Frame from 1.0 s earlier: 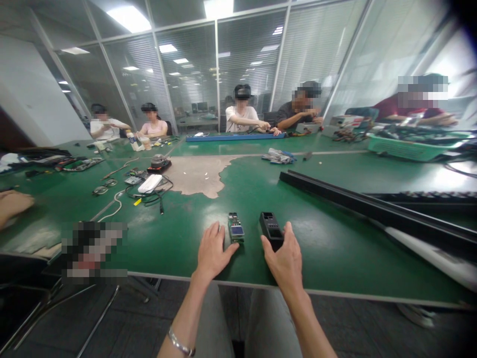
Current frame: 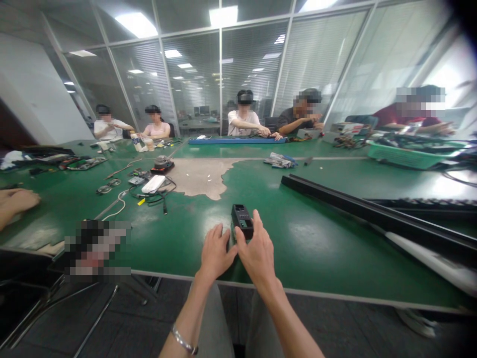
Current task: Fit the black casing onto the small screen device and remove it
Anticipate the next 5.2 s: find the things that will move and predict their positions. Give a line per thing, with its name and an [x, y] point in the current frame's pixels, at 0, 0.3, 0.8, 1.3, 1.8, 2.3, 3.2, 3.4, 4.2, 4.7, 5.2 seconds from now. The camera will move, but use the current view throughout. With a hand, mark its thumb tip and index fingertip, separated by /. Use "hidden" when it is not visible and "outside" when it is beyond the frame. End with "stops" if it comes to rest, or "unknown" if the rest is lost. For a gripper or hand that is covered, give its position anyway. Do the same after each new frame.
black plastic casing: [242, 221] [238, 224] [239, 228] [239, 229] [239, 229] [268, 220] [272, 230] [271, 230] [252, 222] [239, 226] [240, 230]
left hand: [235, 246]/[232, 230] [233, 244]/[230, 228] [228, 246]/[227, 226] [228, 247]/[228, 224] [232, 243]/[230, 223] [244, 254]/[228, 222] [245, 248]/[236, 228] [245, 248]/[236, 229] [237, 252]/[230, 226] [224, 249]/[225, 224] [223, 246]/[224, 221]
right hand: [239, 228]/[255, 210] [236, 230]/[250, 213] [236, 235]/[250, 219] [236, 237]/[253, 220] [237, 236]/[252, 219] [265, 230]/[287, 215] [265, 236]/[290, 221] [263, 237]/[288, 220] [251, 230]/[270, 213] [236, 232]/[253, 214] [236, 239]/[253, 220]

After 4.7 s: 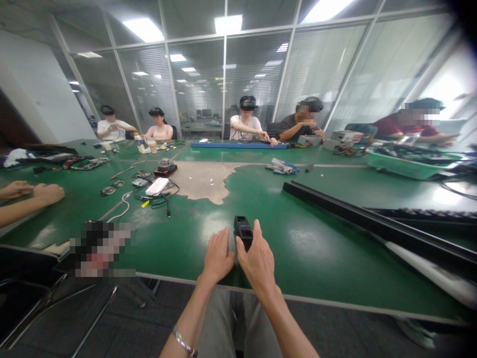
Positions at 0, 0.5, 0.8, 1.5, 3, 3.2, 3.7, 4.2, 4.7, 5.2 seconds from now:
black plastic casing: [243, 232] [244, 236] [244, 236] [265, 221] [279, 238] [266, 229] [244, 229] [242, 235] [243, 235] [256, 222]
left hand: [228, 254]/[228, 229] [226, 251]/[228, 226] [227, 251]/[228, 227] [244, 260]/[232, 229] [245, 255]/[238, 236] [244, 256]/[238, 237] [242, 253]/[239, 238] [237, 253]/[231, 230] [237, 251]/[233, 232] [244, 256]/[237, 234]
right hand: [241, 238]/[257, 221] [241, 245]/[257, 227] [240, 245]/[257, 228] [263, 230]/[283, 215] [277, 243]/[296, 231] [265, 238]/[285, 223] [242, 236]/[258, 219] [241, 246]/[255, 227] [240, 244]/[255, 225] [254, 231]/[273, 215]

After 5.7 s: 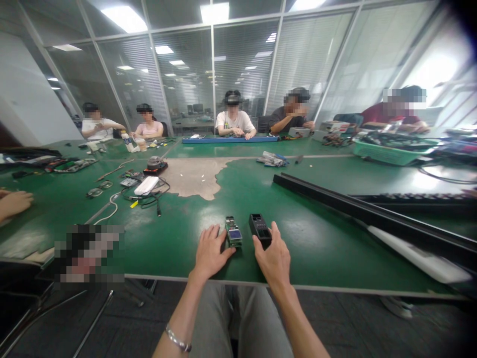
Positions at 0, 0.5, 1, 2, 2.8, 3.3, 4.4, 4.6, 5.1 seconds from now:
black plastic casing: [260, 230] [260, 232] [256, 223] [232, 229] [231, 229] [249, 218] [264, 230] [263, 230] [235, 223]
left hand: [235, 249]/[228, 229] [235, 248]/[228, 229] [233, 249]/[229, 230] [216, 247]/[220, 225] [223, 244]/[223, 227] [233, 252]/[224, 229] [234, 247]/[228, 231] stops
right hand: [258, 236]/[274, 222] [254, 237]/[275, 223] [253, 232]/[270, 217] [230, 236]/[243, 217] [228, 239]/[240, 221] [247, 226]/[264, 209] [259, 237]/[277, 223] [260, 235]/[277, 222] [231, 232]/[246, 214]

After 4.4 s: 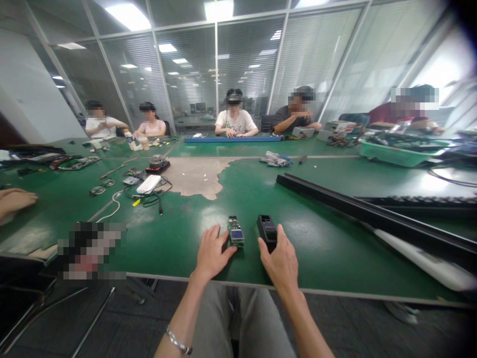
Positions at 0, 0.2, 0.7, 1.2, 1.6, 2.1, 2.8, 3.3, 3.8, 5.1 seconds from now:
black plastic casing: [268, 232] [267, 232] [238, 224] [234, 228] [234, 230] [235, 231] [265, 228] [266, 233] [264, 230] [234, 231]
left hand: [237, 248]/[231, 232] [237, 248]/[231, 232] [234, 250]/[229, 232] [220, 246]/[222, 226] [219, 247]/[222, 225] [220, 247]/[223, 225] [236, 250]/[226, 229] [237, 250]/[229, 230] [237, 249]/[231, 231] [228, 248]/[224, 226]
right hand: [263, 239]/[282, 226] [264, 237]/[281, 224] [235, 233]/[250, 215] [232, 236]/[245, 217] [232, 241]/[245, 223] [232, 238]/[249, 221] [263, 234]/[284, 219] [262, 240]/[283, 226] [261, 235]/[280, 222] [233, 240]/[246, 222]

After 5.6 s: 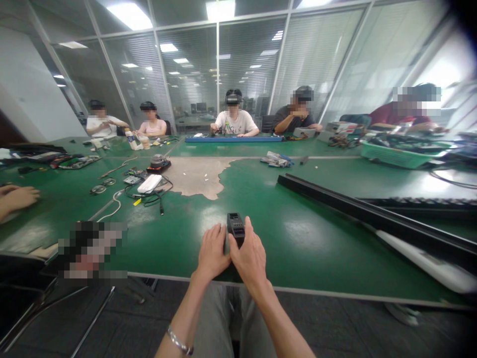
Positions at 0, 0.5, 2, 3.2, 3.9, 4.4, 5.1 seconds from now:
black plastic casing: [236, 228] [266, 228] [248, 223] [236, 230] [262, 227] stops
left hand: [231, 248]/[227, 228] [239, 249]/[229, 230] [235, 248]/[233, 231] [225, 241]/[225, 226] [230, 248]/[227, 228] [242, 252]/[228, 229] [241, 249]/[234, 230]
right hand: [234, 235]/[247, 218] [264, 234]/[282, 221] [246, 232]/[263, 215] [232, 238]/[250, 220] [259, 233]/[279, 220] stops

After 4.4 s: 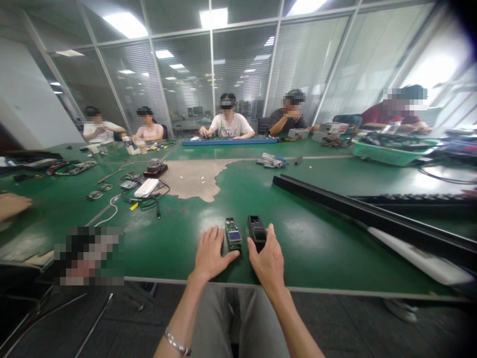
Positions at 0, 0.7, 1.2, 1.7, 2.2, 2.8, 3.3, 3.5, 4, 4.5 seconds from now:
black plastic casing: [257, 232] [256, 229] [240, 224] [232, 224] [232, 231] [233, 231] [232, 227] [241, 220] [253, 232] [253, 231]
left hand: [237, 252]/[224, 230] [236, 250]/[229, 231] [229, 246]/[230, 237] [228, 250]/[230, 238] [228, 248]/[227, 236] [227, 250]/[223, 229] [227, 250]/[221, 227] [234, 252]/[224, 229] [234, 248]/[227, 232] [235, 247]/[228, 232]
right hand: [252, 238]/[272, 224] [252, 235]/[272, 222] [236, 229]/[254, 213] [227, 231]/[243, 212] [228, 236]/[243, 218] [228, 240]/[244, 222] [228, 234]/[247, 217] [237, 227]/[259, 211] [250, 237]/[270, 222] [248, 238]/[270, 223]

